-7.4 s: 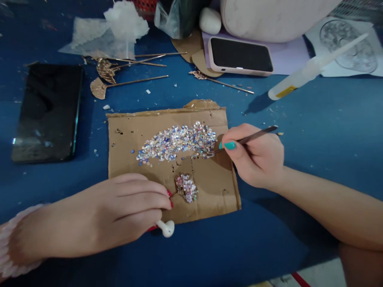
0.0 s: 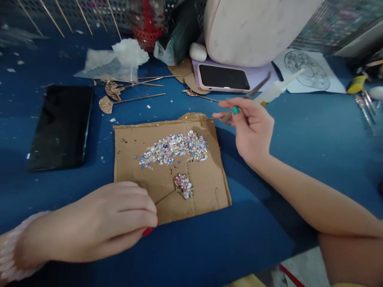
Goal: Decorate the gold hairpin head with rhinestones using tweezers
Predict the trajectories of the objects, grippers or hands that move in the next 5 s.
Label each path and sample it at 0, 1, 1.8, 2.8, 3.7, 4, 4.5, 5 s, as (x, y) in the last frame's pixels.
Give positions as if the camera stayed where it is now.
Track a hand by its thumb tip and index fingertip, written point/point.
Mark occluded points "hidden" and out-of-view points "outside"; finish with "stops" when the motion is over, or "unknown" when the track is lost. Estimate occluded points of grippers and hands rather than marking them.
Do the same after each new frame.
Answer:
metal tweezers: hidden hidden hidden hidden (240, 84) (239, 145) (240, 143) (239, 151)
gold hairpin with rhinestone-covered head: hidden hidden hidden hidden (163, 184) (177, 179) (182, 190) (180, 189)
right hand: (233, 109)/(225, 104) (242, 127)/(232, 124) (247, 143)/(229, 156) (221, 158)/(217, 157) (232, 147)/(227, 141) (230, 149)/(223, 145) (226, 166)/(230, 163) (222, 160)/(229, 147)

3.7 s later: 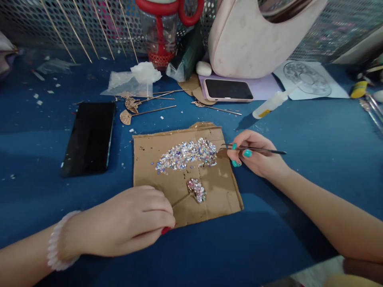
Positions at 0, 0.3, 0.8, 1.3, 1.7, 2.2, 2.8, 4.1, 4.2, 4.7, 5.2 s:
metal tweezers: (247, 97) (248, 150) (250, 149) (249, 156) (252, 152) (253, 146) (241, 143) (246, 155) (246, 155) (242, 154) (240, 153)
gold hairpin with rhinestone-covered head: (178, 188) (190, 183) (196, 194) (194, 193) stops
right hand: (242, 153)/(237, 147) (240, 154)/(233, 151) (237, 171)/(241, 167) (232, 165)/(239, 152) (256, 125)/(261, 126) (234, 157)/(246, 163) (261, 153)/(231, 135) (227, 154)/(226, 160) (228, 153)/(226, 159) (225, 154)/(222, 158) (223, 154)/(220, 158)

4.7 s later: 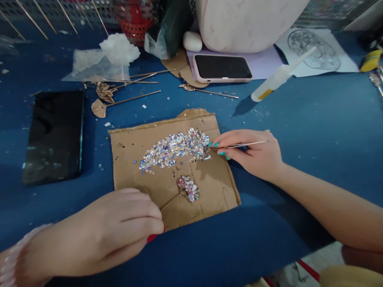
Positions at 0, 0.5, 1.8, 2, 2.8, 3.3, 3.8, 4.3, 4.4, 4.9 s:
metal tweezers: (238, 145) (236, 144) (235, 154) (236, 152) (210, 149) (209, 143) (208, 144) (209, 145) (209, 144) (214, 155)
gold hairpin with rhinestone-covered head: (183, 191) (183, 191) (195, 183) (199, 181) (196, 180) stops
left hand: (145, 229)/(162, 235) (147, 228)/(163, 234) (145, 227)/(165, 232) (148, 224)/(170, 224) (154, 222)/(174, 220) (155, 222)/(173, 222) (155, 222)/(173, 221) (155, 220)/(173, 221) (155, 220)/(172, 221) (158, 221)/(176, 217)
right hand: (219, 145)/(216, 151) (217, 145)/(213, 150) (219, 152)/(211, 154) (219, 152)/(212, 154) (193, 150)/(188, 156) (194, 143)/(189, 149) (193, 146)/(189, 150) (194, 146)/(189, 152) (194, 145)/(189, 151) (198, 154)/(193, 162)

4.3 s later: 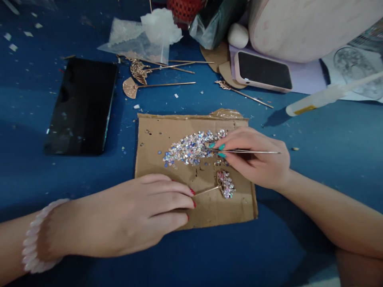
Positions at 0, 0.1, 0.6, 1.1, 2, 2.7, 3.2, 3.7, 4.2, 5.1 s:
metal tweezers: (244, 151) (245, 151) (250, 164) (249, 169) (247, 166) (256, 147) (252, 166) (237, 165) (234, 164) (237, 167)
gold hairpin with rhinestone-covered head: (220, 187) (220, 186) (219, 186) (220, 186) (220, 186) (213, 196) (202, 202) (202, 197) (202, 203) (201, 205)
left hand: (173, 217)/(188, 221) (173, 217)/(188, 221) (178, 220)/(192, 217) (176, 216)/(191, 218) (177, 217)/(192, 217) (170, 215)/(187, 200) (158, 209)/(172, 198) (156, 208)/(167, 199) (148, 206)/(167, 201) (149, 207)/(167, 202)
right hand: (223, 149)/(220, 154) (223, 148)/(220, 154) (228, 159)/(224, 166) (225, 164)/(223, 172) (226, 162)/(222, 169) (234, 151)/(233, 147) (236, 171)/(232, 162) (229, 171)/(224, 165) (226, 170)/(221, 163) (227, 173)/(223, 166)

